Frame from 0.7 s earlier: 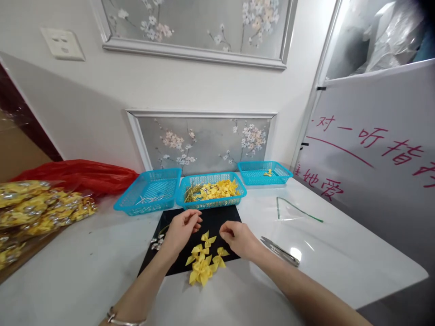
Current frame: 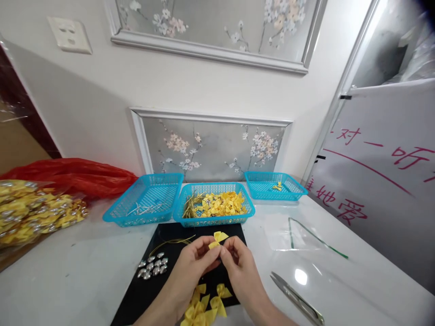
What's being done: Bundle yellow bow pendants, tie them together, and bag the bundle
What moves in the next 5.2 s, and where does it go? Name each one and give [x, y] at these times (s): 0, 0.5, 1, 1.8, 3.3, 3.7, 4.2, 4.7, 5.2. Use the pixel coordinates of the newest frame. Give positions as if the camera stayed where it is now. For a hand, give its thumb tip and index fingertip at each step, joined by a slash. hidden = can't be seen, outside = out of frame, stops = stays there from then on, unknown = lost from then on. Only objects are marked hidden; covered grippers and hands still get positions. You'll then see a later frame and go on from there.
yellow ribbon bow: [218, 239] [224, 251] [222, 254] [223, 270] [224, 265] [221, 261] [219, 252] [223, 254] [224, 265]
left hand: [218, 242]/[219, 243] [227, 253]/[225, 248] [221, 251]/[222, 245] [219, 262]/[218, 270] [221, 253]/[217, 261] [218, 240]/[223, 251] [221, 247]/[219, 231] [221, 249]/[226, 243] [219, 258]/[221, 266]
right hand: [221, 246]/[224, 256] [228, 239]/[227, 248] [227, 247]/[224, 246] [233, 258]/[231, 268] [234, 254]/[229, 259] [232, 254]/[233, 260] [232, 249]/[230, 245] [233, 253]/[229, 257] [233, 258]/[230, 266]

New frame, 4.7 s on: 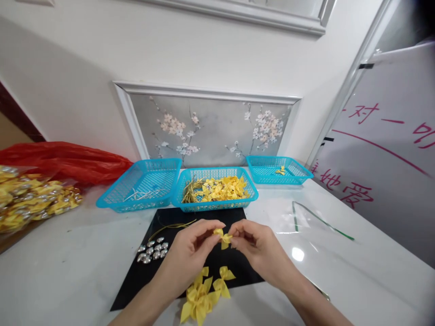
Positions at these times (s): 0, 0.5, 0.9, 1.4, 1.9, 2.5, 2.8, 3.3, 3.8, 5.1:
yellow ribbon bow: [223, 238] [224, 248] [224, 252] [224, 249] [226, 246] [225, 248] [225, 248] [224, 243] [227, 248] [223, 247]
left hand: [221, 235]/[226, 228] [219, 243]/[221, 251] [219, 246]/[219, 254] [224, 238]/[224, 249] [220, 243]/[219, 255] [223, 242]/[219, 254] [225, 240]/[220, 254] [222, 234]/[219, 247] [224, 240]/[219, 252] [221, 232]/[222, 234]
right hand: [234, 238]/[230, 242] [234, 243]/[231, 250] [236, 247]/[235, 252] [236, 244]/[237, 251] [229, 249]/[228, 239] [227, 246]/[228, 251] [228, 247]/[231, 253] [226, 248]/[229, 249] [222, 253]/[227, 244] [226, 238]/[232, 251]

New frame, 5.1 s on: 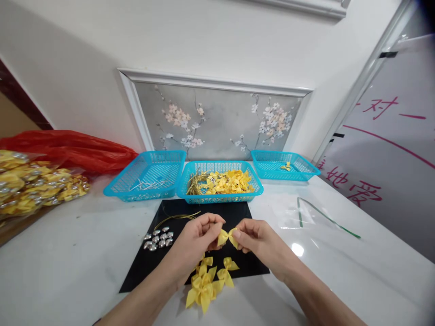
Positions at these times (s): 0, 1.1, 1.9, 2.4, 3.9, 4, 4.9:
yellow ribbon bow: [228, 237] [226, 233] [241, 223] stops
yellow ribbon bow: [227, 271] [227, 271] [227, 271] [227, 271] [230, 251] [231, 250] [227, 239]
left hand: [225, 223]/[226, 225] [230, 233]/[226, 229] [213, 213]/[213, 214] [202, 221]/[203, 220] [232, 249]/[231, 243] [232, 247]/[232, 243] [222, 235]/[225, 224]
right hand: [231, 229]/[235, 242] [230, 227]/[232, 237] [250, 218]/[248, 221] [237, 233]/[233, 238] [230, 246]/[227, 246] [232, 244]/[232, 248] [230, 237]/[229, 231]

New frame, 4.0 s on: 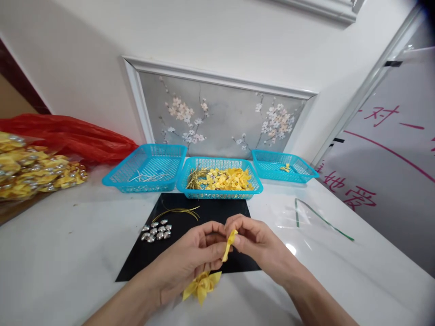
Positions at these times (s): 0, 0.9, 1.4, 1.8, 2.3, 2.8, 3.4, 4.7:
yellow ribbon bow: [230, 244] [226, 233] [223, 241] [223, 243] [221, 249] [225, 244] [225, 241] [227, 240]
left hand: [231, 241]/[231, 237] [221, 229]/[225, 218] [213, 235]/[220, 244] [213, 237]/[219, 247] [214, 239]/[215, 251] [224, 236]/[221, 246] [228, 244]/[227, 236] [227, 232]/[221, 244]
right hand: [231, 237]/[231, 242] [229, 232]/[228, 226] [231, 236]/[227, 241] [232, 238]/[229, 244] [233, 241]/[229, 248] [237, 240]/[235, 247] [234, 236]/[235, 242] [232, 229]/[230, 215]

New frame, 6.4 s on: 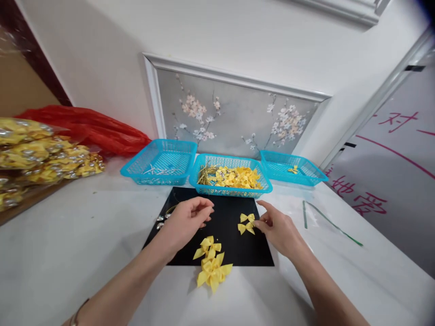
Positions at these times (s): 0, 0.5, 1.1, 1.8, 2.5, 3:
yellow ribbon bow: [213, 248] [213, 250] [226, 226] [229, 224] [237, 232] [233, 235]
left hand: [213, 208]/[214, 209] [207, 225]/[211, 232] [229, 222]/[232, 211] [232, 220]/[233, 213] [234, 223]/[240, 221] [225, 231]/[229, 238]
right hand: [257, 220]/[255, 203] [224, 247]/[219, 251] [246, 220]/[243, 224] [256, 223]/[259, 228] [240, 222]/[243, 234] [244, 230]/[238, 238]

